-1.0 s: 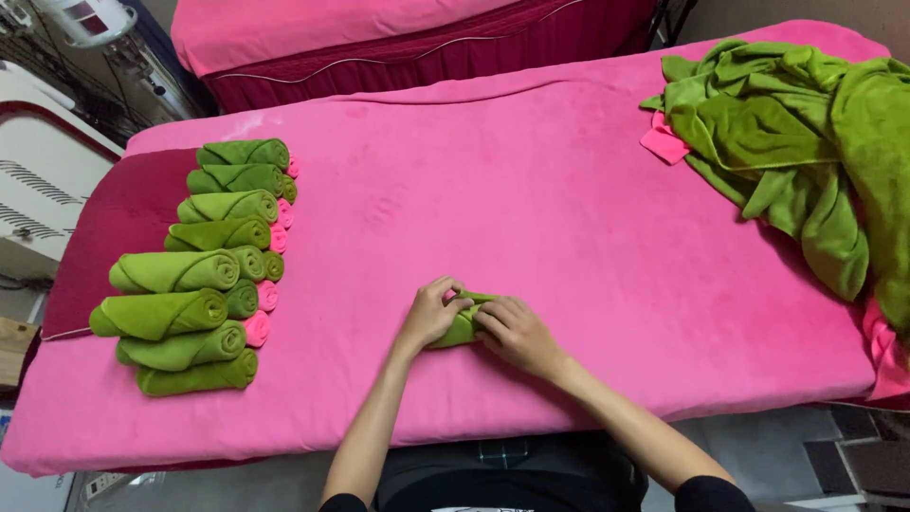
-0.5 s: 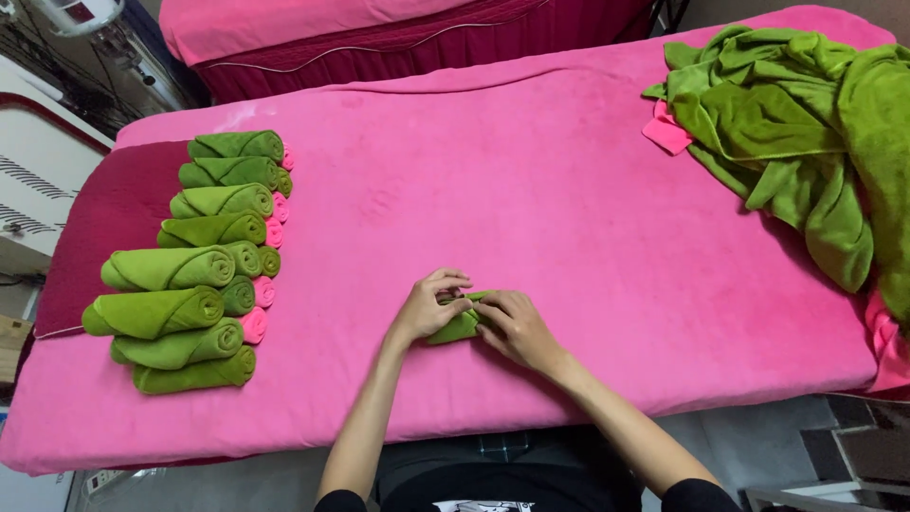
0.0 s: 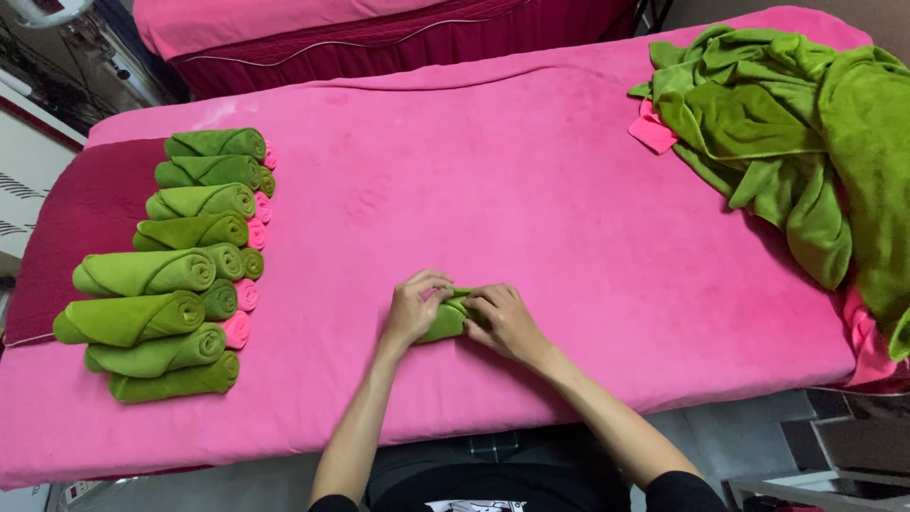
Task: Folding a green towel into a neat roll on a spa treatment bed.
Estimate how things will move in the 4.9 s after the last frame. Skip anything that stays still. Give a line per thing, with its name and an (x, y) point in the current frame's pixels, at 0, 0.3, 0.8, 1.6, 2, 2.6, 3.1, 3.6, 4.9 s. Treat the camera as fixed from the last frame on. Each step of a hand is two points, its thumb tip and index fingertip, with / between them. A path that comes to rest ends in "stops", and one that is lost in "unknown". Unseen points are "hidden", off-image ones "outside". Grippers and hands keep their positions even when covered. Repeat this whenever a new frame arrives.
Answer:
left hand: (448, 290)/(454, 291) (448, 316)/(454, 314) (443, 320)/(455, 319) (453, 317)/(459, 317) (456, 313)/(457, 314) (450, 300)/(454, 298) (457, 308)/(458, 310) (461, 300)/(465, 291) (479, 331)/(467, 293)
right hand: (463, 321)/(464, 305) (466, 322)/(466, 304) (474, 326)/(467, 308) (473, 322)/(465, 310) (468, 320)/(468, 313) (469, 310)/(466, 298) (469, 306)/(466, 299) (474, 299)/(471, 294) (497, 280)/(484, 267)

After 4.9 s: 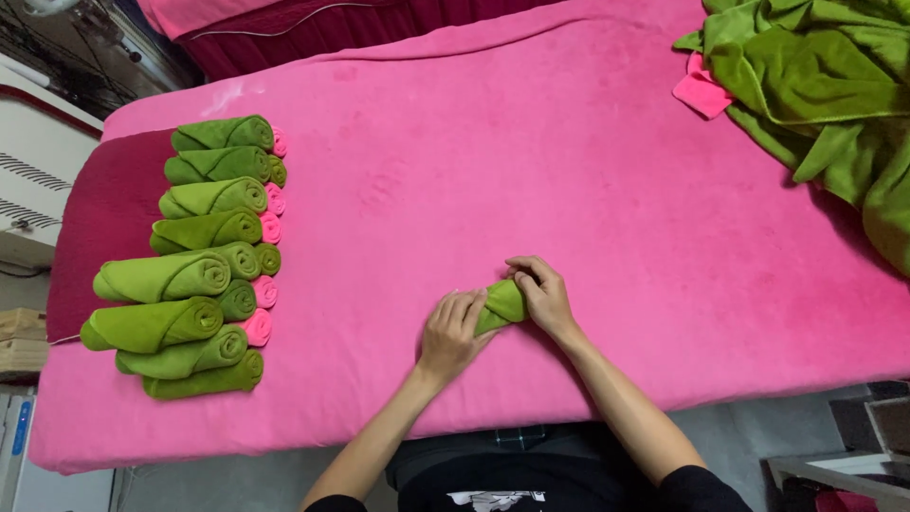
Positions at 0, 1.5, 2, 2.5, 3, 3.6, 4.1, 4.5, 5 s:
rolled green towel: (481, 310) (474, 268) (468, 265) (463, 250) (464, 242) (421, 270) (437, 293) (431, 297) (219, 212)
left hand: (500, 329)/(485, 292) (478, 259)/(480, 239) (506, 301)/(489, 239) (491, 280)/(487, 223) (483, 269)/(482, 214) (391, 264)/(421, 241) (449, 288)/(428, 254) (468, 336)/(406, 266) (257, 239)/(241, 171)
right hand: (518, 276)/(504, 262) (514, 276)/(516, 244) (518, 271)/(517, 246) (522, 269)/(519, 245) (527, 268)/(524, 245) (528, 267)/(527, 245) (525, 268)/(526, 245) (524, 269)/(523, 248) (523, 274)/(520, 254)

